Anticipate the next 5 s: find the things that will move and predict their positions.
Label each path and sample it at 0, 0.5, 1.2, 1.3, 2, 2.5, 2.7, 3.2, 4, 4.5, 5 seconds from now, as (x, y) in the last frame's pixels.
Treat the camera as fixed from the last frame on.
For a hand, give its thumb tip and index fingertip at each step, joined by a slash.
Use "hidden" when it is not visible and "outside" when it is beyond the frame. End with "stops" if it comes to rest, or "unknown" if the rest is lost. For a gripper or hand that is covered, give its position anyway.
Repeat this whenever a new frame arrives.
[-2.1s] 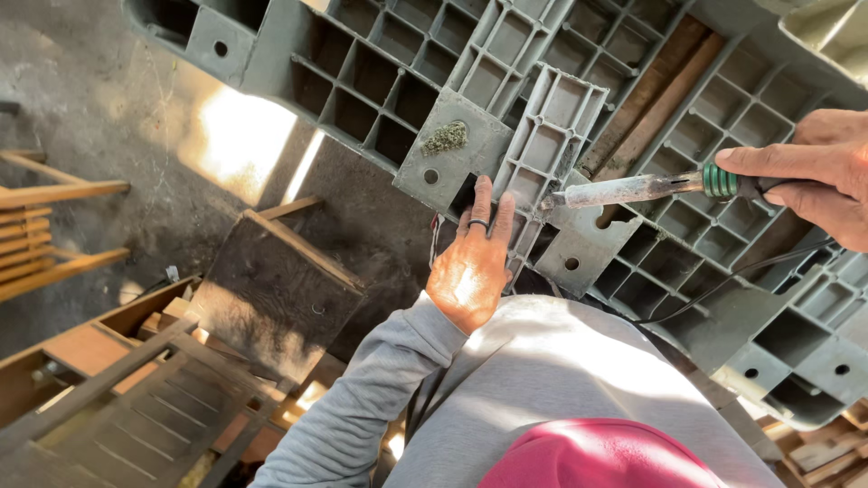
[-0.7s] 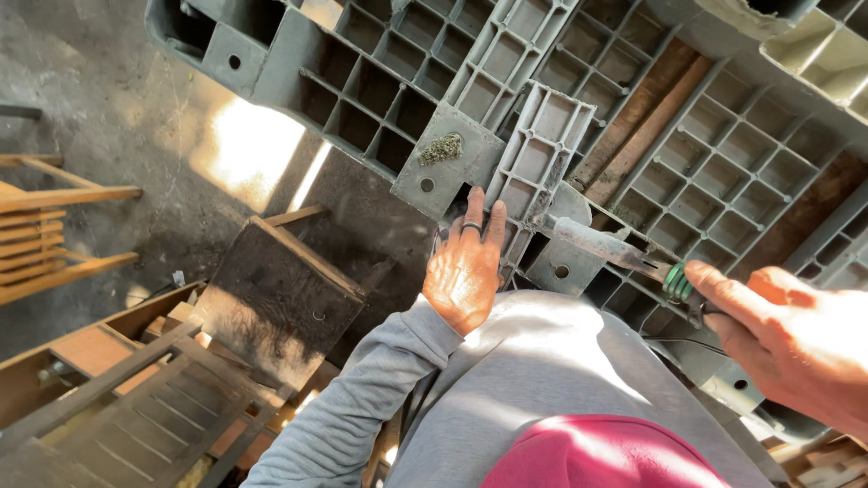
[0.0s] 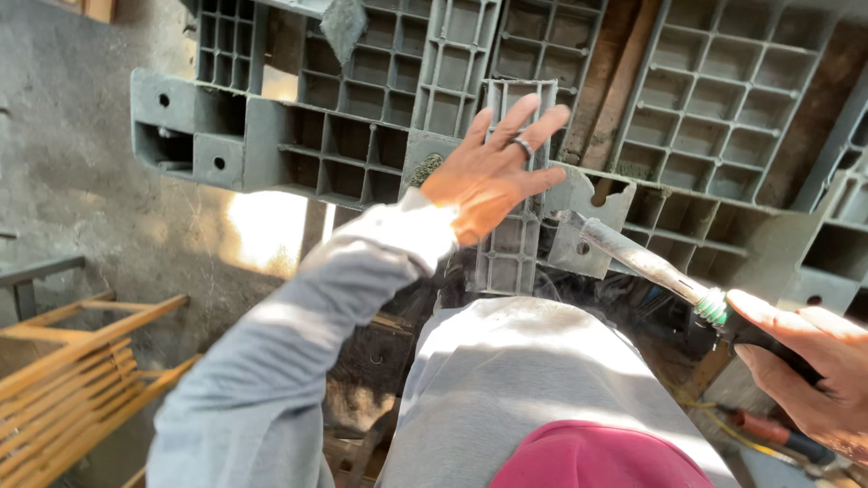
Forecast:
soldering iron with green collar: (689, 291) (636, 317) (620, 302) (620, 300) (608, 302) (614, 297) (619, 302) (613, 336) (585, 333) stops
short gray ribbed plastic strip: (513, 203) (496, 197) (497, 205) (497, 208) (495, 205) (497, 203) (497, 204) (507, 208) stops
left hand: (495, 181)/(560, 170) (514, 178)/(522, 186) (520, 178)/(522, 185) (521, 177)/(523, 186) (524, 176)/(521, 187) (527, 179)/(525, 191) (526, 177)/(525, 192) (519, 193)/(526, 200) (528, 202)/(539, 199) (524, 205)/(535, 201) (518, 204)/(533, 202)
right hand: (731, 345)/(727, 291) (702, 417)/(672, 366) (676, 392)/(661, 352) (670, 384)/(663, 342) (662, 396)/(654, 354) (656, 397)/(648, 314) (663, 403)/(655, 326) (649, 384)/(630, 356) (624, 377)/(605, 371) (621, 377)/(603, 373) (611, 387)/(598, 364)

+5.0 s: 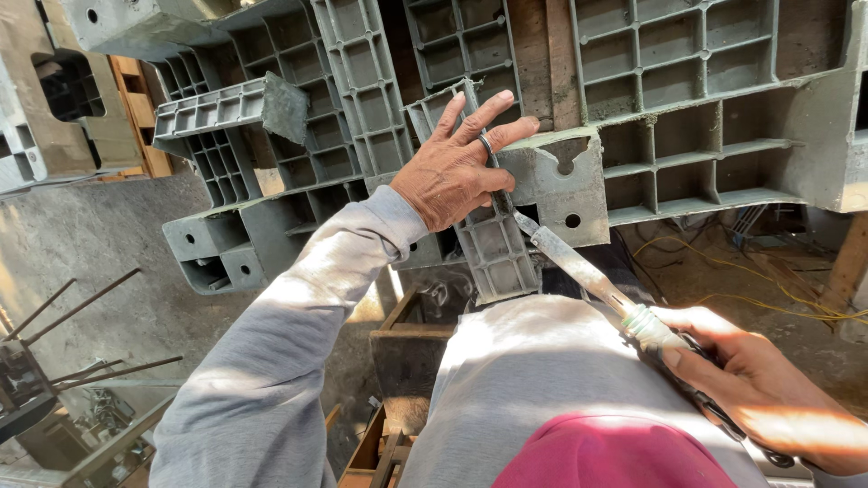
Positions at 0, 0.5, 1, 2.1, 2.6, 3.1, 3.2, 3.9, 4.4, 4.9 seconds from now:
soldering iron with green collar: (620, 304) (636, 281) (620, 256) (645, 253) (650, 261) (617, 272) (612, 275) (584, 290) (623, 286) (574, 319)
short gray ribbed plastic strip: (484, 213) (483, 216) (467, 202) stops
small clump of greenish plastic shavings: hidden hidden hidden (417, 220) (474, 201) (474, 206) (473, 205) (418, 208) (418, 230) (417, 249)
left hand: (492, 206)/(503, 200) (487, 203)/(502, 195) (470, 169)/(497, 137) (415, 237)/(406, 225) (484, 206)/(476, 198) (484, 203)/(477, 203) (483, 202)/(478, 201) (421, 211)/(414, 198) (402, 225)/(401, 212) (402, 262)/(405, 251)
right hand: (668, 357)/(651, 333) (686, 348)/(681, 303) (688, 336)/(650, 260) (696, 322)/(695, 268) (703, 331)/(698, 268) (675, 338)/(661, 290) (670, 341)/(647, 280) (634, 386)/(621, 349) (650, 355)/(656, 301) (593, 390)/(609, 349)

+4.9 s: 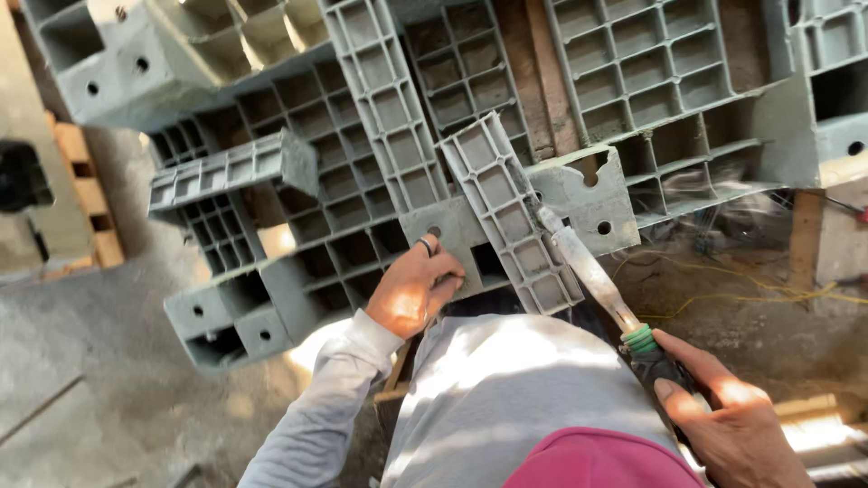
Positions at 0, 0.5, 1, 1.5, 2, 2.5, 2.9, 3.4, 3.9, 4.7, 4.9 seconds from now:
soldering iron with green collar: (627, 321) (629, 355) (643, 346) (649, 345) (645, 358) (644, 355) (641, 368) (633, 369) (617, 359) (608, 354) (602, 352)
short gray ribbed plastic strip: (511, 216) (511, 216) (513, 235) (517, 239) (515, 232) (528, 237) (540, 244) (549, 252) (546, 241) stops
small clump of greenish plastic shavings: (458, 271) (457, 290) stops
left hand: (459, 282)/(460, 270) (495, 217)/(501, 200) (544, 212)/(550, 217) (545, 217)/(542, 222) (557, 207)/(553, 201) (518, 213)/(540, 209) (554, 223)/(547, 209) (552, 226)/(544, 217) (548, 212)/(545, 207) (535, 232)/(554, 214) (535, 232)/(553, 214)
right hand: (665, 389)/(667, 347) (644, 436)/(664, 387) (650, 423)/(669, 383) (653, 423)/(666, 381) (652, 443)/(674, 404) (646, 435)/(670, 394) (640, 442)/(664, 402) (634, 442)/(656, 400) (626, 428)/(653, 385) (618, 429)/(641, 381) (613, 423)/(633, 376)

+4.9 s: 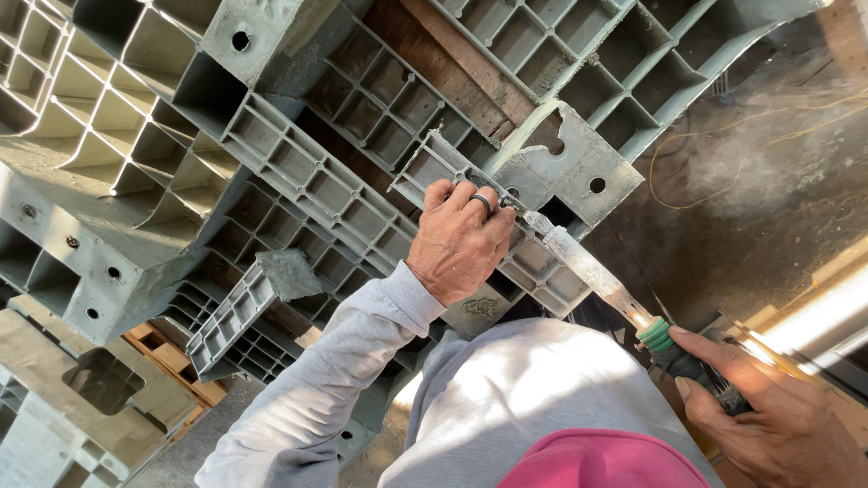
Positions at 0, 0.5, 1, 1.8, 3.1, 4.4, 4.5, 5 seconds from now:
soldering iron with green collar: (639, 317) (636, 314) (638, 320) (619, 297) (620, 290) (619, 297) (611, 296) (611, 300)
short gray ribbed plastic strip: (518, 244) (506, 249) (496, 240) (490, 240) (483, 241) stops
left hand: (505, 240)/(511, 217) (501, 219)/(490, 217) (426, 179)/(389, 151) (424, 187)/(409, 158) (450, 269)/(444, 166) stops
right hand: (682, 389)/(682, 329) (686, 396)/(685, 330) (680, 396)/(678, 332) (684, 393)/(669, 357) (716, 393)/(684, 350) (676, 386)/(659, 318) (663, 380)/(649, 309) (656, 386)/(651, 314)

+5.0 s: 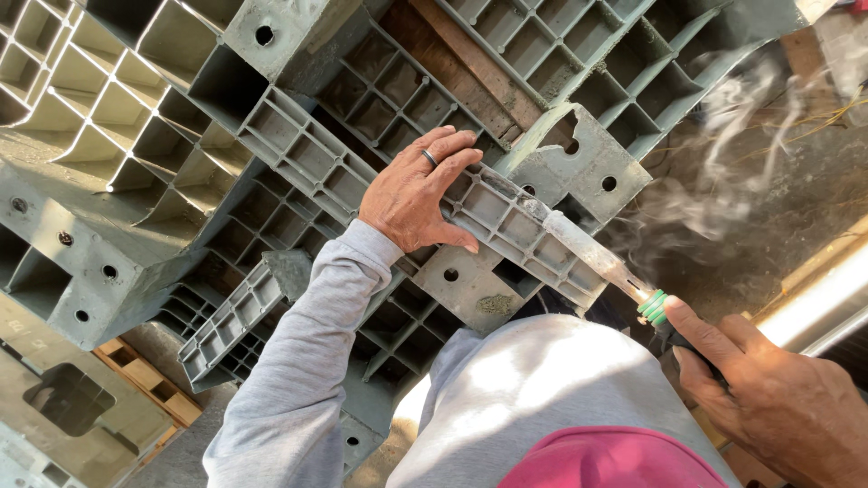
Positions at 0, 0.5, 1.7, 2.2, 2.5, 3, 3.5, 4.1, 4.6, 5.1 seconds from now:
soldering iron with green collar: (639, 291) (645, 292) (679, 294) (689, 313) (672, 310) (648, 301) (641, 302) (633, 302) (657, 304) (649, 295)
short gray ribbed plastic strip: (510, 225) (512, 225) (517, 227) (530, 236) (527, 233) (524, 232) (528, 229) (517, 226) stops
left hand: (475, 259)/(477, 153) (476, 259)/(478, 152) (474, 264)/(482, 152) (511, 268)/(546, 196) (512, 269)/(544, 196) (512, 266)/(540, 204) (516, 272)/(537, 182) (514, 272)/(517, 188) (507, 275)/(504, 182) (502, 272)/(496, 208)
right hand: (686, 377)/(680, 307) (714, 386)/(693, 336) (729, 369)/(725, 305) (740, 385)/(734, 326) (720, 380)/(721, 325) (720, 392)/(696, 357) (677, 384)/(684, 325) (664, 384)/(663, 324) (720, 387)/(729, 379) (707, 389)/(697, 355)

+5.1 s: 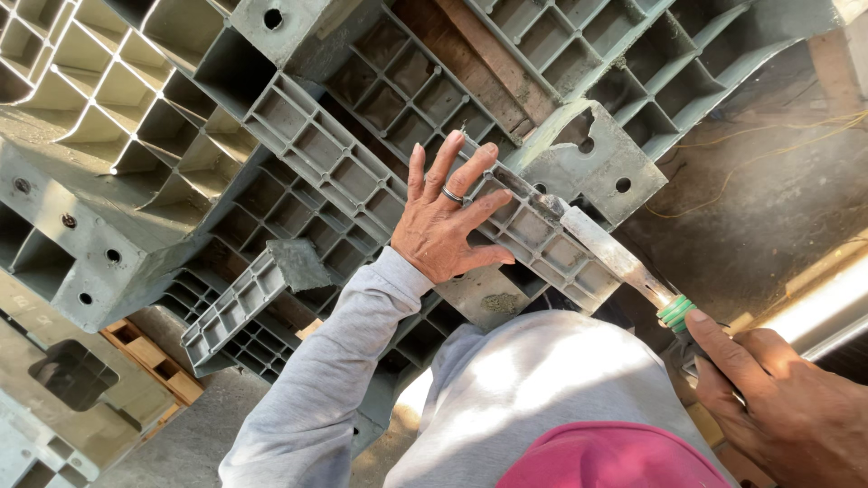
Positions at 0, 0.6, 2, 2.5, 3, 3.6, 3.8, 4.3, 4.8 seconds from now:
soldering iron with green collar: (659, 296) (682, 299) (681, 299) (691, 288) (685, 297) (723, 310) (709, 307) (701, 289) (713, 292)
short gray ribbed plastic strip: (522, 225) (527, 227) (522, 228) (525, 227) (526, 228) (533, 236) stops
left hand: (510, 270)/(505, 206) (511, 266)/(488, 226) (506, 268)/(482, 229) (505, 266)/(481, 228) (504, 266)/(481, 229) (528, 263)/(547, 214) (529, 265)/(546, 219) stops
right hand: (716, 392)/(708, 357) (736, 382)/(724, 322) (736, 376)/(726, 313) (750, 357)/(731, 301) (749, 373)/(729, 307) (794, 374)/(780, 330) (778, 362)/(761, 321) (775, 352)/(747, 310) (784, 364)/(767, 318)

